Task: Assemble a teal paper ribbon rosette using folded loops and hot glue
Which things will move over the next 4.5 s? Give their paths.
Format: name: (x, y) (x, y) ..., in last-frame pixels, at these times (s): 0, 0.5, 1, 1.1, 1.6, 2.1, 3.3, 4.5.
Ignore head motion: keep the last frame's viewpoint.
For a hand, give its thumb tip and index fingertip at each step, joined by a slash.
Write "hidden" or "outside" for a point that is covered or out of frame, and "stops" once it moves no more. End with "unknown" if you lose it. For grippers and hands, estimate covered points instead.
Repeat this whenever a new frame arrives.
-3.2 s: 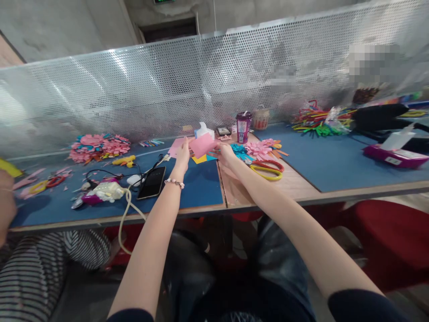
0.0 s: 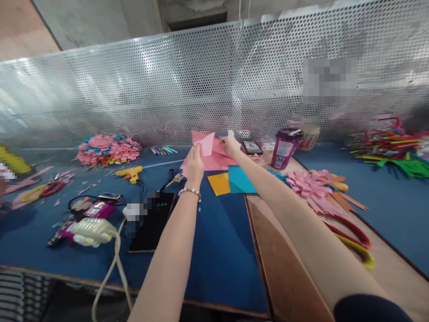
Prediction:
pink paper sheet: (205, 145) (203, 159) (204, 160) (205, 160) (199, 165) (200, 168) (209, 173) (229, 173)
pink paper sheet: (215, 114) (213, 72) (232, 155) (246, 150) (236, 146) (246, 154) (218, 170) (234, 172)
left hand: (199, 159)/(201, 146) (220, 169)/(220, 166) unknown

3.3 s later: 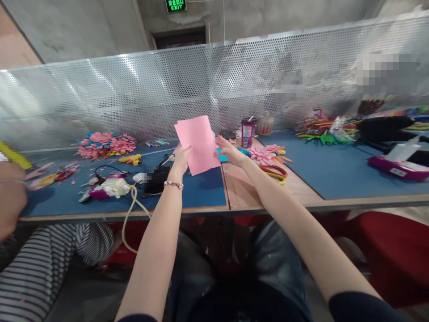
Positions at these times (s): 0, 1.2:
pink paper sheet: (194, 146) (207, 144)
pink paper sheet: (200, 143) (210, 142)

